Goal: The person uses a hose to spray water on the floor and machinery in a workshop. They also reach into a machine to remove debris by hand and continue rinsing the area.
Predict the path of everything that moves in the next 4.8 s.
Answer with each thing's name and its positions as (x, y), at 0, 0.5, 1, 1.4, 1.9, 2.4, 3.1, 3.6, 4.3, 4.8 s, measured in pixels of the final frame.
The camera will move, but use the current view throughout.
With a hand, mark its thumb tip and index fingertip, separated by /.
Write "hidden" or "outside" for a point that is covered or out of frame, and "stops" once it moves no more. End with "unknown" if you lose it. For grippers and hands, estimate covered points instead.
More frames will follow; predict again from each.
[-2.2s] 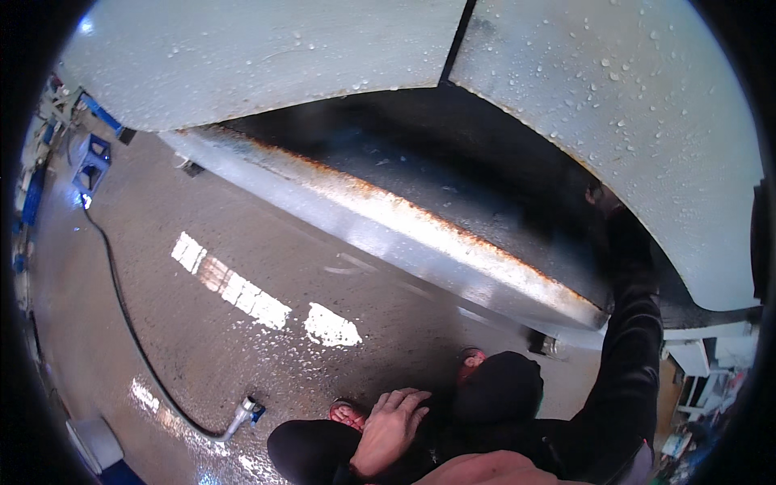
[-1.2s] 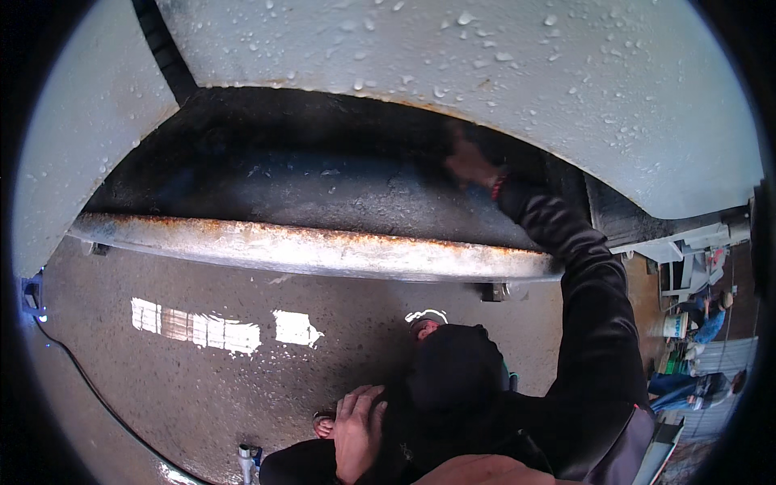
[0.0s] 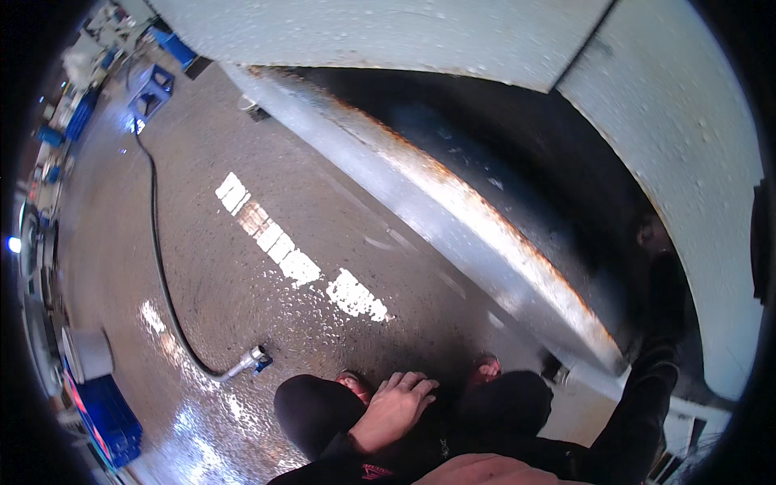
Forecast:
rusty pointed trowel: (559, 181) (459, 96) (464, 84) (469, 75) (427, 54) (390, 40) (501, 96) (576, 187) (643, 346) (642, 339)
left hand: (432, 401)/(434, 384) (449, 407)/(453, 387) (402, 402)/(412, 389) (368, 347)/(373, 336) (298, 274)/(301, 266) (266, 290)/(269, 282) (265, 292)/(268, 285) (296, 280)/(300, 276) (351, 266)/(357, 263) (360, 304)/(367, 301)
right hand: (638, 218)/(636, 212) (462, 137)/(468, 99) (556, 146)/(553, 141) (495, 98)/(488, 88) (610, 152)/(604, 151) (388, 62)/(380, 46) (497, 103)/(503, 84) (593, 256)/(589, 262) (645, 338)/(649, 343) (647, 329)/(647, 337)

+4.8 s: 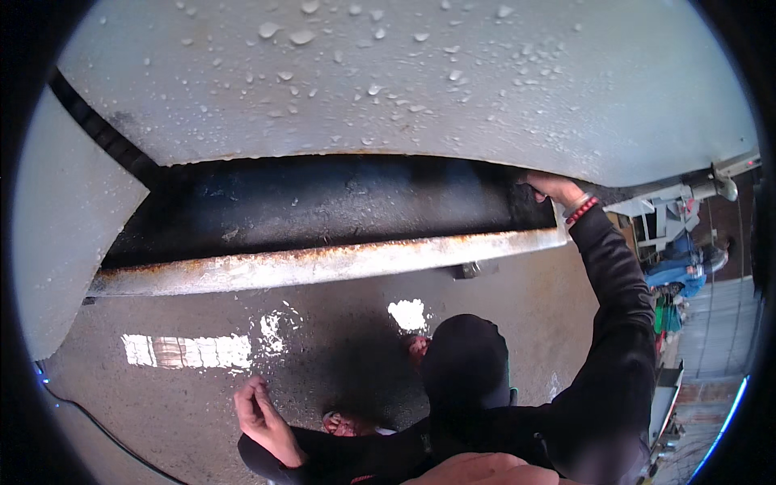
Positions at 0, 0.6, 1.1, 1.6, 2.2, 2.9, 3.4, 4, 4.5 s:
rusty pointed trowel: (520, 189) (345, 183) (429, 193) (532, 284) (621, 375) (655, 344) (674, 324) (689, 263) (677, 255)
left hand: (259, 389)/(261, 382) (351, 406)/(351, 397) (458, 472)/(451, 464) outside (584, 470)/(575, 459) (628, 367)/(622, 360) (672, 293)/(667, 295) (700, 279)/(693, 286) (682, 273)/(679, 276)
right hand: (517, 179)/(524, 184) (398, 195)/(403, 196) (489, 222)/(466, 203) (547, 349)/(546, 316) (617, 395)/(616, 397) (658, 357)/(656, 358) (678, 338)/(675, 335) (691, 279)/(691, 280) (680, 266)/(671, 264)

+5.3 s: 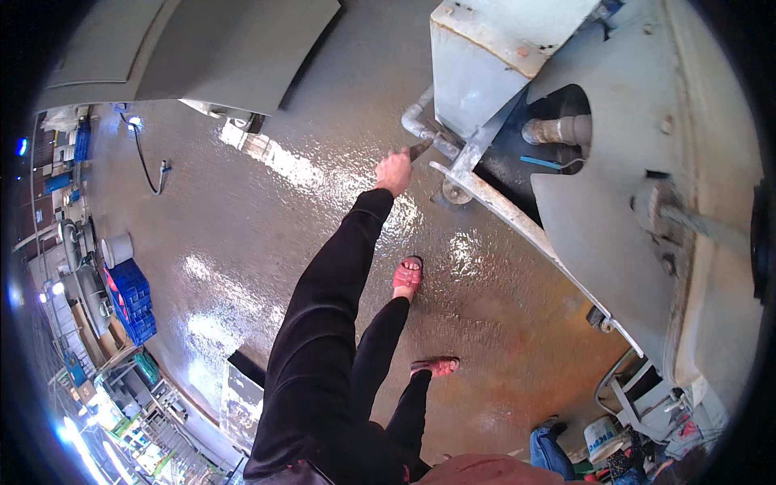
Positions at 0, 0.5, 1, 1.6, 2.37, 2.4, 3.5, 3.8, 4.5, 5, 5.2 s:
rusty pointed trowel: (415, 153) (426, 141) hidden hidden hidden hidden hidden hidden hidden hidden hidden
grey hose with blue valve nozzle: (599, 390) (599, 390) (599, 390) (599, 390) (650, 372) (649, 370) (594, 413) (584, 400) (603, 383) (641, 355) (649, 351)
left hand: (409, 167)/(403, 154) (423, 139)/(418, 132) (339, 309)/(342, 302) (494, 373)/(493, 362) (574, 431)/(570, 424) (571, 436)/(566, 428) (636, 469)/(639, 468) (618, 453)/(614, 452) (647, 392)/(643, 386) (585, 425)/(581, 419) (544, 450)/(542, 444)
right hand: (507, 441)/(494, 446) (506, 440)/(494, 443) (424, 479)/(426, 471) (595, 464)/(606, 459) (660, 417)/(662, 415) (659, 415)/(662, 414) (609, 479)/(612, 476) (596, 482)/(598, 480) (624, 440)/(633, 425) (651, 411)/(657, 396) (655, 407)/(660, 392)

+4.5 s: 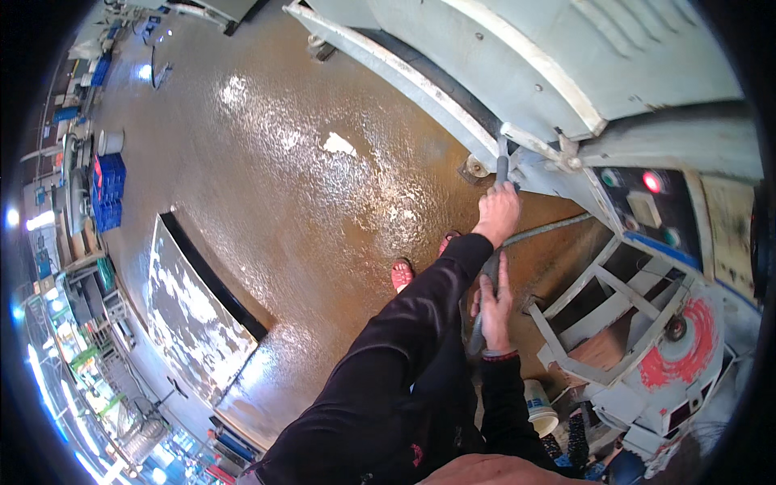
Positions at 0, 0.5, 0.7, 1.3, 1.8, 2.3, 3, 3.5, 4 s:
grey hose with blue valve nozzle: (491, 267) (548, 231) (560, 225) (568, 230) (568, 199) (568, 202) (566, 178) (560, 183) (575, 211)
left hand: (517, 201)/(504, 186) (426, 269)/(419, 256) (378, 318)/(375, 307) (391, 344)/(389, 334) (378, 347)/(377, 338) (322, 319)/(320, 309) (388, 328)/(376, 310) (389, 316)/(378, 306) (382, 311)/(375, 304)
right hand: (482, 279)/(500, 256) (531, 224)/(539, 206) (537, 216)/(545, 201) (533, 214)/(541, 201) (521, 184)/(530, 177) (494, 175)/(509, 170) (464, 167)/(470, 163) (474, 167)/(479, 158) (493, 173)/(500, 175)

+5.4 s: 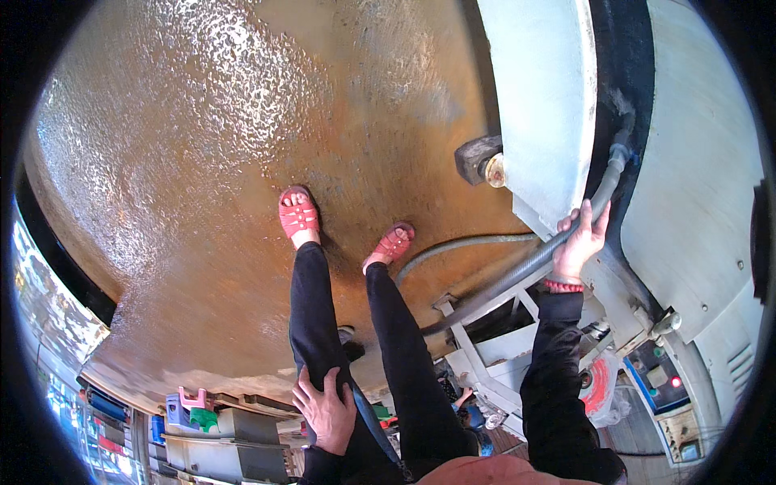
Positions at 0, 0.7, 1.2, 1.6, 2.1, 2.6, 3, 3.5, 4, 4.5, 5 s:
grey hose with blue valve nozzle: (597, 206) (606, 210) (609, 242) (656, 246) (678, 297) (554, 335) (546, 348) (579, 331) (613, 306) (605, 309) (607, 296)
left hand: (344, 389)/(334, 372) (327, 399)/(315, 381) (244, 412)/(238, 398) (277, 412)/(276, 397) (322, 417)/(318, 403) (315, 423)/(315, 409) (304, 424)/(302, 409) (324, 424)/(322, 411) (315, 424)/(312, 411) stops
right hand: (586, 202)/(605, 194) (591, 230)/(614, 203) (586, 277)/(607, 241) (621, 313)/(655, 255) (639, 356)/(679, 294) (541, 355)/(556, 328) (533, 367)/(545, 347) (570, 347)/(582, 322) (602, 327)/(619, 290) (592, 338)/(606, 303) (596, 320)/(608, 290)

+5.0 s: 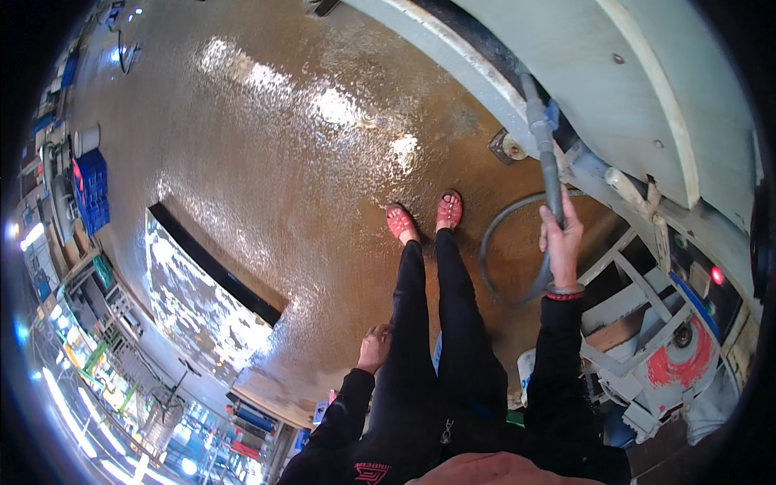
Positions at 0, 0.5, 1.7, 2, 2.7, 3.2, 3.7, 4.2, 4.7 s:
grey hose with blue valve nozzle: (553, 192) (553, 182) (513, 245) (538, 241) (582, 243) (583, 257) (587, 257) (601, 246) (601, 247)
left hand: (389, 335)/(390, 327) (427, 348)/(416, 328) (402, 332)/(402, 323) (404, 334)/(404, 324) (399, 334)/(401, 324) (375, 327)/(377, 320) (385, 332)/(386, 325) stops
right hand: (544, 213)/(560, 188) (544, 208)/(559, 184) (495, 280)/(501, 267) (515, 277)/(520, 273) (561, 268)/(565, 272) (565, 277)/(570, 286) (571, 284)/(574, 289) (592, 272)/(598, 281) (591, 272)/(597, 275)

